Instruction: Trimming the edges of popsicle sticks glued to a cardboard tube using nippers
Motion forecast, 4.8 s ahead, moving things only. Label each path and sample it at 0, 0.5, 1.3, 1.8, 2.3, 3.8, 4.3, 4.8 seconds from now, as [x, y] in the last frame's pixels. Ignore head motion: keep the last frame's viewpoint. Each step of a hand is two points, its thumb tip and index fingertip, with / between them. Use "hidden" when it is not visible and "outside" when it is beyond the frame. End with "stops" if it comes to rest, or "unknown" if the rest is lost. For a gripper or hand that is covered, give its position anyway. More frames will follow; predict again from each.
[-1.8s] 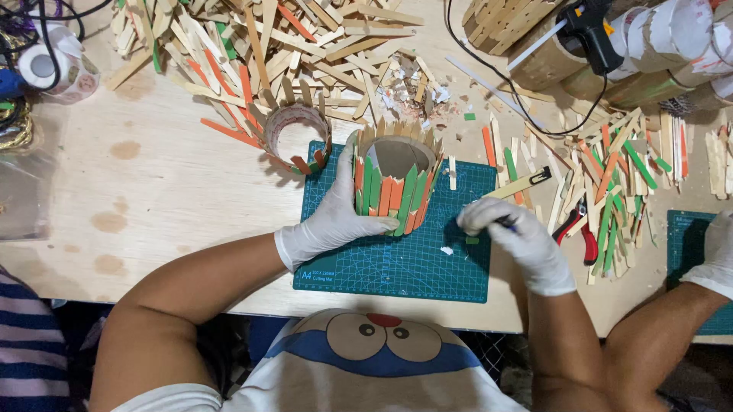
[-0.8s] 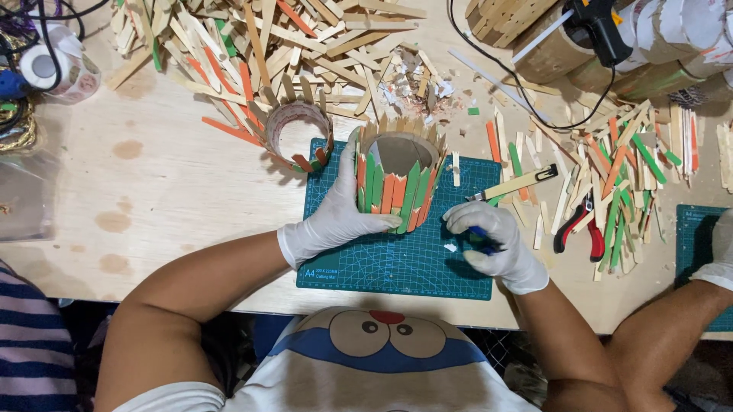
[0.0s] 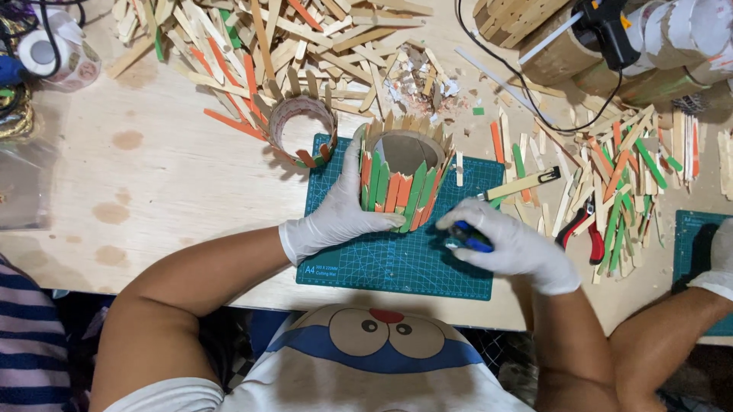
blue-handled nippers: [470, 235] [495, 206] [482, 192] [477, 189] [477, 215] [456, 250] [440, 261] [434, 258]
left hand: [406, 224]/[365, 125] [404, 221]/[364, 124] [404, 221]/[373, 120] [411, 226]/[374, 123] [406, 228]/[375, 127] [405, 232]/[380, 135] [404, 217]/[368, 123] [406, 219]/[369, 120]
right hand: [451, 248]/[440, 223] [492, 208]/[466, 173] [475, 210]/[453, 176] [498, 183]/[477, 150] [487, 232]/[473, 207] [434, 264]/[412, 255] [425, 268]/[408, 249] [426, 277]/[408, 245]

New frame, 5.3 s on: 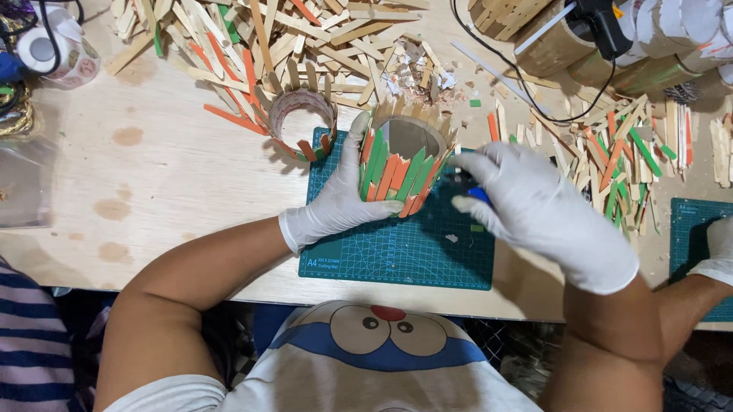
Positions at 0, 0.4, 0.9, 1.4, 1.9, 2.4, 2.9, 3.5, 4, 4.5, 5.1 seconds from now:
blue-handled nippers: [475, 192] [470, 171] [471, 168] [461, 168] [473, 167] [477, 164] [467, 159] [460, 158] [457, 157] stops
right hand: [454, 202]/[453, 159] [457, 187]/[463, 149] [460, 188]/[473, 165] [452, 178]/[474, 154] [460, 183]/[455, 145] [464, 181]/[454, 148] [456, 175]/[482, 150] [464, 171]/[480, 151] [460, 164]/[480, 150] [460, 167]/[479, 148] [459, 161]/[479, 147]

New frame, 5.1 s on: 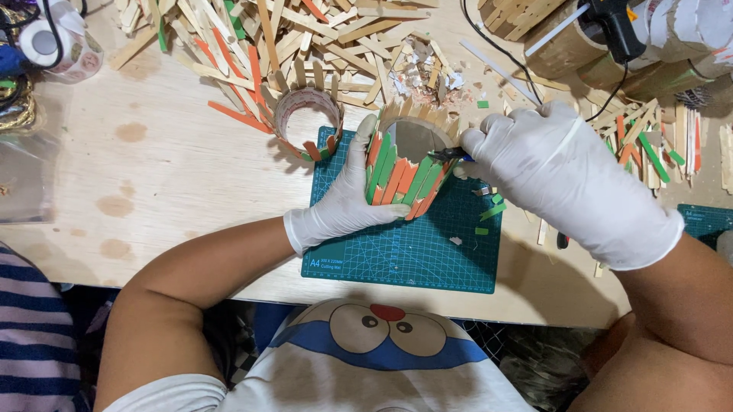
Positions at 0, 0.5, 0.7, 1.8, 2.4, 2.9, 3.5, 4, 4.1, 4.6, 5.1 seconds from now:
cardboard tube covered in green and orange popsicle sticks: [411, 161] [411, 161] [409, 160] [411, 164] [412, 161] [413, 160] [413, 161] [413, 176] stops
blue-handled nippers: [462, 156] [462, 154] [460, 153] [463, 153] [461, 152] [460, 146] [466, 187] [490, 231] [490, 230] [481, 233] [505, 231]
left hand: [406, 212]/[369, 120] [406, 209]/[369, 119] [405, 208]/[367, 117] [408, 210]/[371, 118] [409, 212]/[367, 115] [411, 212]/[372, 114] [414, 206]/[373, 112] [406, 222]/[385, 117] [407, 227]/[388, 118] [408, 217]/[380, 118] [404, 214]/[382, 119]
right hand: [467, 164]/[487, 150] [466, 161]/[493, 148] [468, 161]/[493, 150] [484, 157]/[495, 150] [441, 177]/[498, 144] [443, 162]/[489, 139] [488, 196]/[450, 179] [503, 253]/[447, 217] [509, 250]/[450, 215] [485, 240]/[451, 221] [527, 217]/[487, 241]

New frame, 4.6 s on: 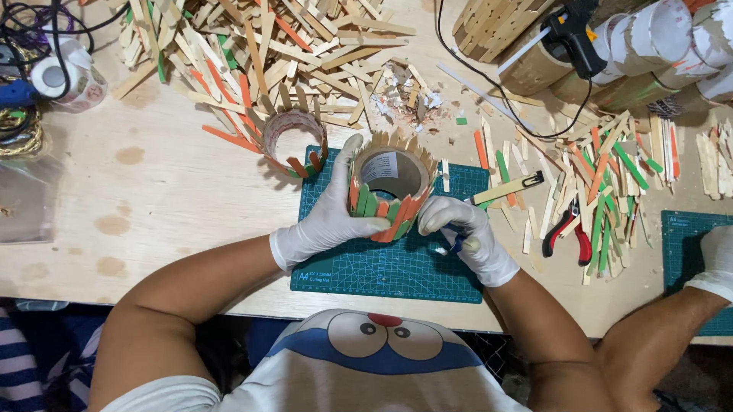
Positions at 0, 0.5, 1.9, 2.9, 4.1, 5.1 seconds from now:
blue-handled nippers: [457, 239] [479, 236] [433, 242] [430, 236] [436, 243] [427, 255]
right hand: [459, 245]/[430, 230] [497, 221]/[463, 247] [441, 273]/[412, 245] [447, 254]/[407, 236] [440, 260]/[406, 241] [422, 275]/[398, 247]

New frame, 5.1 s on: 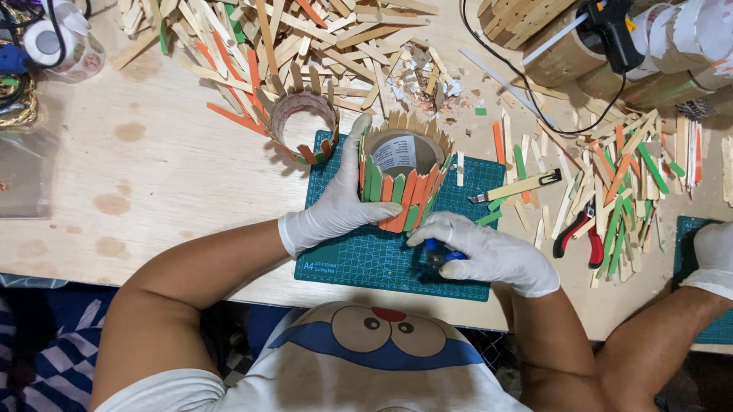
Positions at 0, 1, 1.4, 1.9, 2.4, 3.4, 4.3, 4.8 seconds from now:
blue-handled nippers: [441, 252] [447, 243] [510, 222] [482, 210] [492, 228] [485, 243] [475, 251] [504, 225]
left hand: [405, 213]/[370, 118] [407, 215]/[371, 119] [405, 213]/[370, 119] [403, 214]/[370, 118] [405, 218]/[370, 119] [394, 192]/[358, 106] [400, 191]/[362, 108] [404, 193]/[362, 110]
right hand: [435, 273]/[410, 241] [442, 254]/[421, 241] [555, 205]/[512, 216] [505, 188]/[458, 183] [478, 237]/[458, 218] [469, 246]/[443, 230] [450, 257]/[454, 255] [487, 228]/[493, 200]

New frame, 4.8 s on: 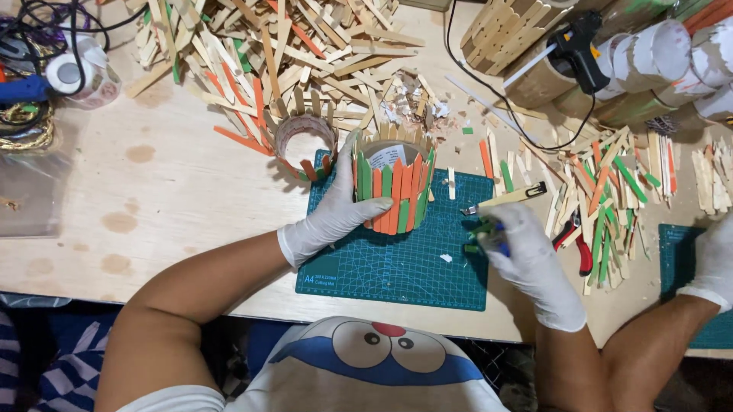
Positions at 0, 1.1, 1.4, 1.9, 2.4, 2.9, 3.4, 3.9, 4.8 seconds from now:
blue-handled nippers: [495, 235] [470, 277] [462, 279] [522, 252] [467, 268] [566, 213] [477, 193] [457, 184] [453, 183]
left hand: [400, 204]/[358, 130] [391, 197]/[359, 130] [393, 197]/[358, 130] [395, 198]/[358, 126] [391, 196]/[356, 126] [396, 210]/[355, 129] [397, 213]/[359, 129] stops
right hand: [479, 239]/[483, 212] [447, 290]/[442, 257] [450, 292]/[442, 257] [485, 262]/[502, 237] [474, 291]/[445, 245] [548, 231]/[576, 179] [468, 216]/[467, 167] [450, 207]/[461, 164] [450, 202]/[459, 160]

